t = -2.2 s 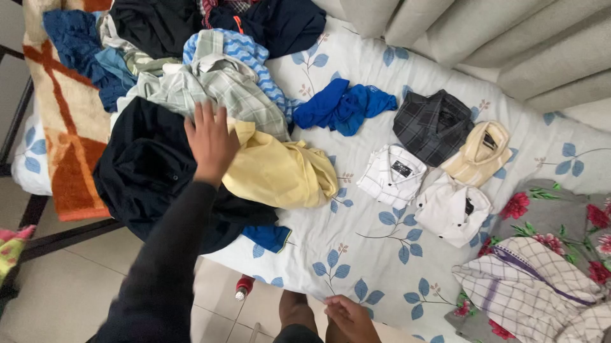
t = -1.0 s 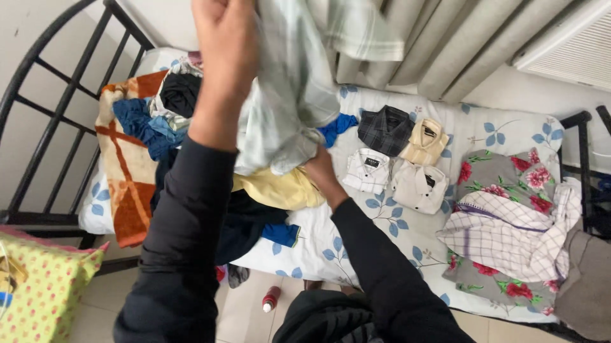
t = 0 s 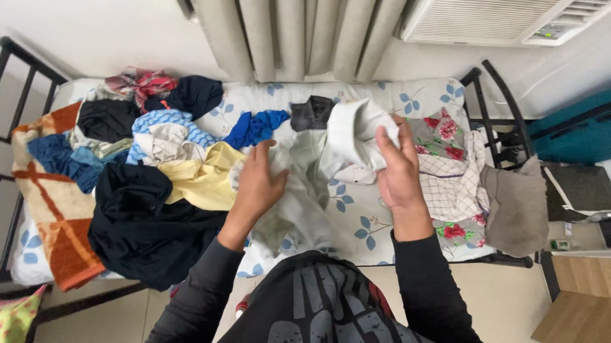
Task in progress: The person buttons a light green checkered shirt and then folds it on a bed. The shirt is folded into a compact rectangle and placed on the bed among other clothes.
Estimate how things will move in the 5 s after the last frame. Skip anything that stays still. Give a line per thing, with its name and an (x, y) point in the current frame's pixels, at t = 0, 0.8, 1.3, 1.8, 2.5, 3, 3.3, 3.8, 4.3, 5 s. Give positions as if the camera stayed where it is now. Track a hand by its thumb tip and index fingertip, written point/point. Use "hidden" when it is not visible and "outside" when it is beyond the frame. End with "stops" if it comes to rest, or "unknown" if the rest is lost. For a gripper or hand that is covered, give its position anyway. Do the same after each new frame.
light green checkered shirt: (307, 176) (304, 183) (318, 175) (318, 159) (334, 167) (314, 168) (315, 164) (309, 176) (323, 172) (311, 188)
left hand: (295, 177)/(279, 138) (282, 166)/(281, 151) (308, 172)/(294, 157) (259, 131)/(261, 125) (259, 157)/(252, 141) (286, 135)/(273, 127) (300, 137)/(276, 116) (307, 152)/(301, 157) (325, 141)/(321, 136) (303, 175)/(300, 172)
right hand: (379, 130)/(380, 114) (340, 152)/(333, 136) (366, 146)/(376, 126) (439, 169)/(452, 133) (398, 119)/(405, 109) (351, 142)/(346, 142) (355, 140)/(349, 136) (317, 149)/(322, 145) (327, 130)/(335, 126) (306, 178)/(306, 175)

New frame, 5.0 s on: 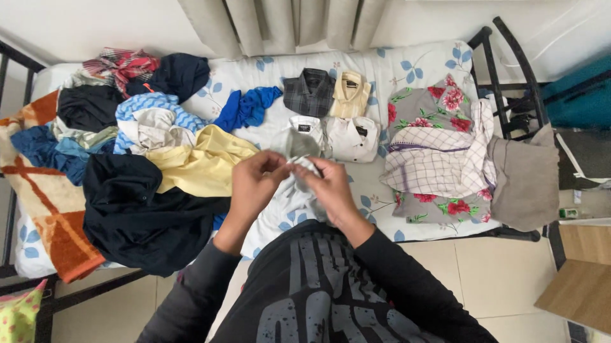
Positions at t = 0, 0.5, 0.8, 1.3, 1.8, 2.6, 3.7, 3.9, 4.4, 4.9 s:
light green checkered shirt: (298, 181) (280, 181) (278, 174) (269, 181) (278, 187) (297, 195) (300, 195) (293, 185) (321, 138) (374, 107)
left hand: (291, 165)/(287, 162) (268, 189)/(267, 187) (270, 173)/(267, 171) (265, 170)/(262, 169) (273, 166)/(273, 170) (295, 167)/(297, 168) (293, 143)/(297, 149) (293, 132)/(295, 132) (313, 175)/(290, 154) (267, 146)/(265, 152)
right hand: (292, 169)/(294, 165) (276, 184)/(280, 181) (278, 172)/(277, 166) (269, 171)/(270, 167) (284, 170)/(275, 169) (296, 174)/(298, 172) (301, 144)/(300, 146) (282, 158)/(304, 137) (360, 111)/(347, 97) (484, 65)/(468, 22)

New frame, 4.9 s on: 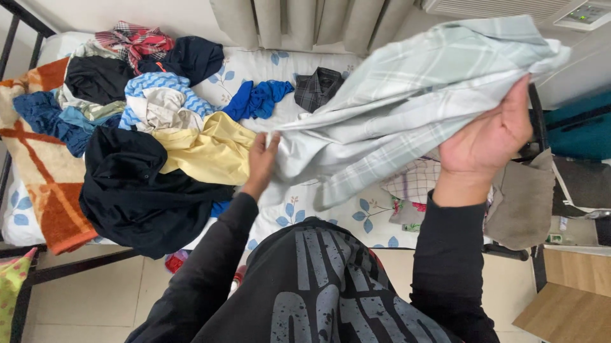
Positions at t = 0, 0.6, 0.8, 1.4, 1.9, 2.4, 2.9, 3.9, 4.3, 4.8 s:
light green checkered shirt: (401, 110) (350, 137) (350, 142) (352, 134) (348, 132) (346, 122) (350, 134) (326, 151) stops
left hand: (282, 137)/(280, 143) (321, 113)/(322, 91) (323, 128)/(318, 113) (315, 130)/(319, 113) (308, 136)/(295, 97) (344, 116)/(333, 102) (350, 116)/(348, 110) (337, 139)/(334, 140) (327, 140)/(326, 142) (328, 134)/(328, 135)
right hand: (526, 78)/(515, 37) (391, 90)/(398, 82) (394, 84)/(402, 78) (412, 80)/(412, 81) (420, 78)/(421, 82) (358, 86)/(360, 99) (364, 79)/(360, 95) (348, 144)/(341, 128) (340, 137)/(342, 130) (336, 140)/(341, 141)

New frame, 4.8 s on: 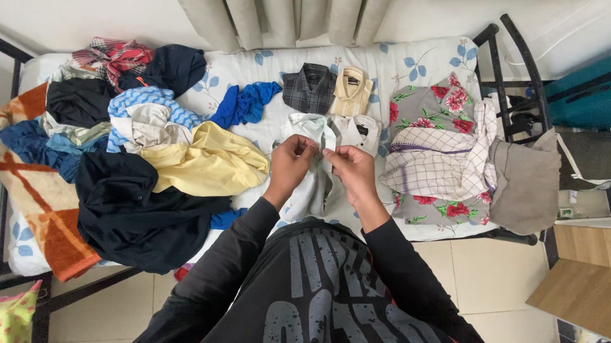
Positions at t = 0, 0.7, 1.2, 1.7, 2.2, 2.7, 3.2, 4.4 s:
left hand: (315, 146)/(316, 147) (316, 152)/(316, 151) (324, 152)/(322, 153) (317, 156)/(315, 155) (321, 158)/(318, 157) (319, 159)/(318, 158) (308, 157)/(311, 157) (314, 148)/(313, 149)
right hand: (324, 152)/(330, 152) (326, 155)/(326, 152) (318, 157)/(319, 152) (319, 159)/(323, 150) (321, 154)/(324, 156) (321, 163)/(323, 156) (315, 160)/(312, 159) (317, 155)/(320, 150)

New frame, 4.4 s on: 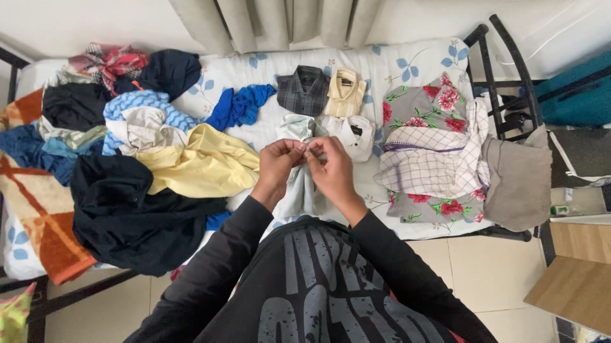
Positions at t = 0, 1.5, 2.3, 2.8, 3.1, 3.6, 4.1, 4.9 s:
light green checkered shirt: (300, 167) (305, 114) (283, 177) (291, 178) (294, 174) (294, 174) (293, 173) (293, 162)
left hand: (304, 145)/(304, 146) (234, 64)/(242, 63) (299, 188)/(302, 179) (295, 181)/(294, 180) (302, 182)/(300, 182) (301, 180)/(299, 180) (300, 178)/(298, 176) (291, 171)/(292, 171)
right hand: (307, 151)/(310, 146) (361, 57)/(375, 65) (301, 180)/(303, 174) (304, 181)/(312, 178) (303, 188)/(307, 186) (304, 183)/(307, 183) (303, 180)/(304, 177) (294, 174)/(295, 171)

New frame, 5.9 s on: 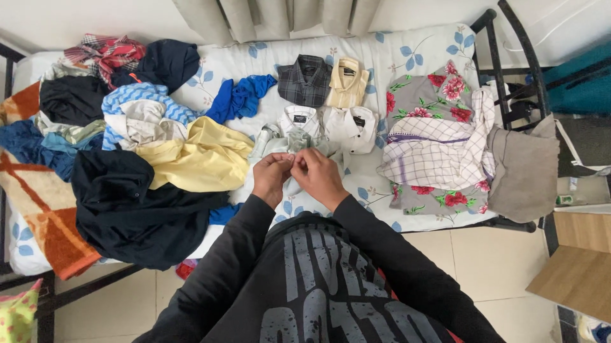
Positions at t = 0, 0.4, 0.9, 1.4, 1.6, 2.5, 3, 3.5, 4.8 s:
light green checkered shirt: (292, 155) (290, 154) (293, 152) (291, 153) (294, 155) (309, 137) (296, 126) (299, 152) (303, 157)
left hand: (293, 158)/(290, 156) (290, 153)/(281, 147) (294, 150)/(276, 149) (293, 157)/(277, 155) (289, 153)/(276, 152) (263, 89)/(260, 84) (303, 153)/(308, 154) (306, 170)/(305, 168) (312, 183)/(312, 179)
right hand: (293, 162)/(298, 161) (296, 158)/(299, 157) (300, 151)/(302, 154) (298, 155)/(301, 158) (300, 155)/(297, 160) (350, 84)/(363, 83) (315, 156)/(315, 155) (309, 180)/(309, 174) (316, 184)/(317, 177)

